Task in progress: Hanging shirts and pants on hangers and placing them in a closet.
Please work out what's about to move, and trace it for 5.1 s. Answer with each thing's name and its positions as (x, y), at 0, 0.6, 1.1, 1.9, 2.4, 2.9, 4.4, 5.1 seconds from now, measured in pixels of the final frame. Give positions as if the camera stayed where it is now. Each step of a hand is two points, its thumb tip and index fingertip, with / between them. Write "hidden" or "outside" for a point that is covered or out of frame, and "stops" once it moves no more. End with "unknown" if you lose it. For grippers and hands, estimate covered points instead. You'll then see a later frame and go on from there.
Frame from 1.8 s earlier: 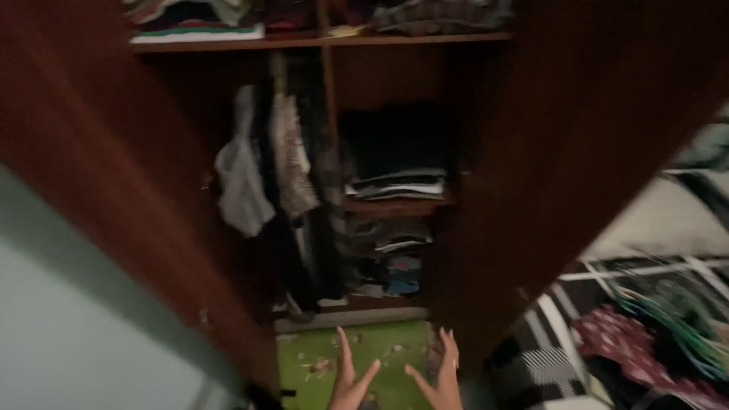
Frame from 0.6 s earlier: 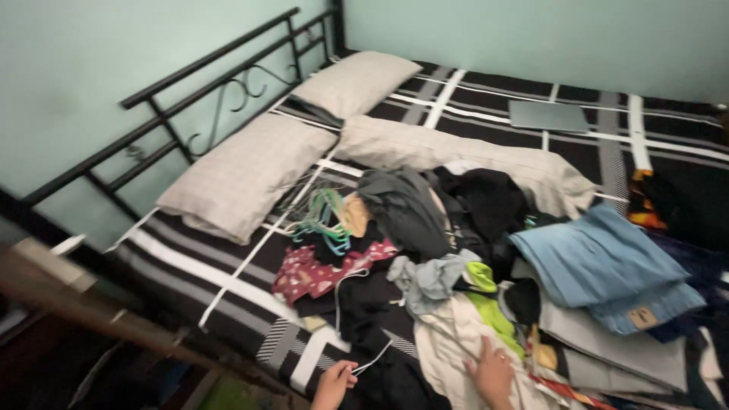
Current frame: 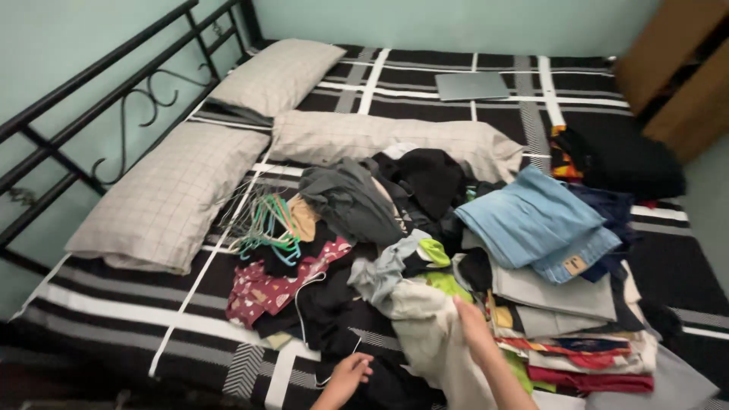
grey and cream T-shirt: (433, 336) (402, 302) (447, 333) (386, 326) (385, 280) (370, 324) (392, 320) (377, 289)
left hand: (368, 355)/(375, 355) (386, 278)/(398, 266) (425, 338)/(440, 305) (363, 298)/(345, 282) (266, 258)/(242, 262) (336, 301)/(343, 295) (430, 357)/(423, 344) (285, 278)/(285, 261)
right hand: (459, 299)/(450, 298) (426, 352)/(419, 341) (501, 312)/(498, 298) (432, 366)/(452, 330) (583, 261)/(561, 255) (480, 344)/(485, 332) (406, 377)/(405, 354) (485, 277)/(470, 237)

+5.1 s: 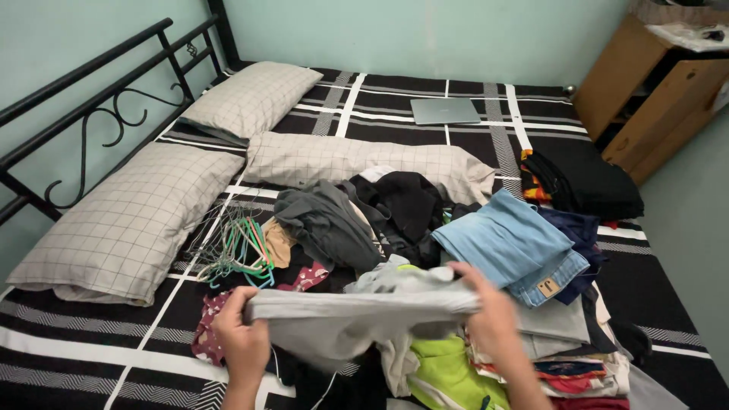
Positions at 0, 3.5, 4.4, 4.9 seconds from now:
grey and cream T-shirt: (359, 319) (392, 328) stops
silver wire hanger: hidden (248, 260) (355, 324) (350, 328)
left hand: (261, 313)/(262, 294) (271, 271)/(272, 275) (408, 397)/(404, 385) (341, 358)/(334, 340)
right hand: (467, 308)/(450, 267) (437, 372)/(437, 366) (384, 348)/(366, 353) (389, 361)/(374, 354)

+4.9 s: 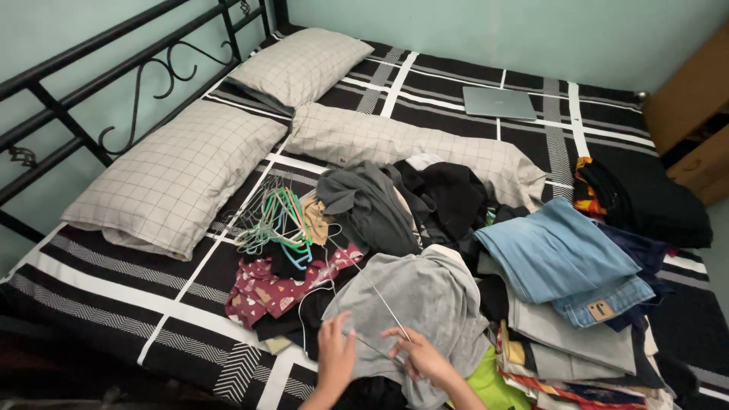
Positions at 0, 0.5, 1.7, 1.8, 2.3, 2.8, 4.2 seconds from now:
grey and cream T-shirt: (410, 313) (410, 313) (410, 313) (410, 313) (399, 317) (421, 305) (484, 272)
silver wire hanger: (364, 305) (357, 287) (422, 373) (428, 374) (459, 386) (506, 342) (596, 345)
left hand: (354, 333)/(349, 315) (361, 337)/(373, 328) (384, 353)/(386, 320) (368, 357)/(366, 327) (342, 341)/(346, 324) (403, 284)/(391, 272) (463, 267)/(456, 216)
right hand: (400, 343)/(385, 334) (390, 341)/(376, 336) (459, 389)/(446, 370) (467, 393)/(452, 364) (480, 372)/(476, 369) (533, 367)/(526, 358) (665, 398)/(638, 390)

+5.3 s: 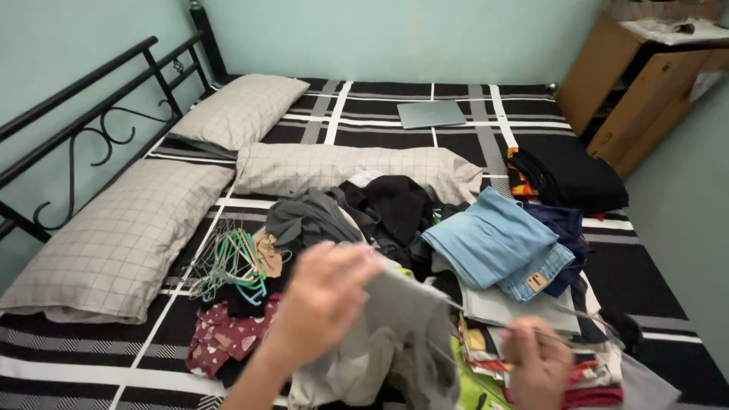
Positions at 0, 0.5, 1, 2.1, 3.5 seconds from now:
grey and cream T-shirt: (382, 336) (378, 364) (362, 362) (357, 356) (378, 339)
silver wire hanger: (490, 319) (424, 310) (425, 331) (347, 302) (414, 296)
left hand: (352, 284)/(367, 254) (394, 331)/(392, 323) (357, 313)/(359, 313) (317, 314)/(315, 320) (318, 306)/(313, 300)
right hand: (527, 325)/(515, 331) (427, 326)/(438, 306) (413, 354)/(414, 340) (432, 347)/(421, 333) (443, 302)/(450, 301)

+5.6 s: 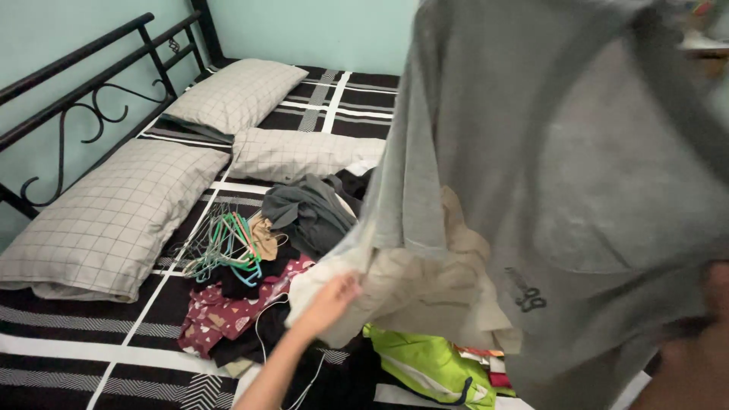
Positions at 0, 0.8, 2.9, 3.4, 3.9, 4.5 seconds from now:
grey and cream T-shirt: (524, 216) (419, 320) outside outside outside outside
silver wire hanger: hidden (388, 272) outside outside outside outside
left hand: (356, 290)/(357, 276) (333, 285)/(331, 263) outside outside outside outside

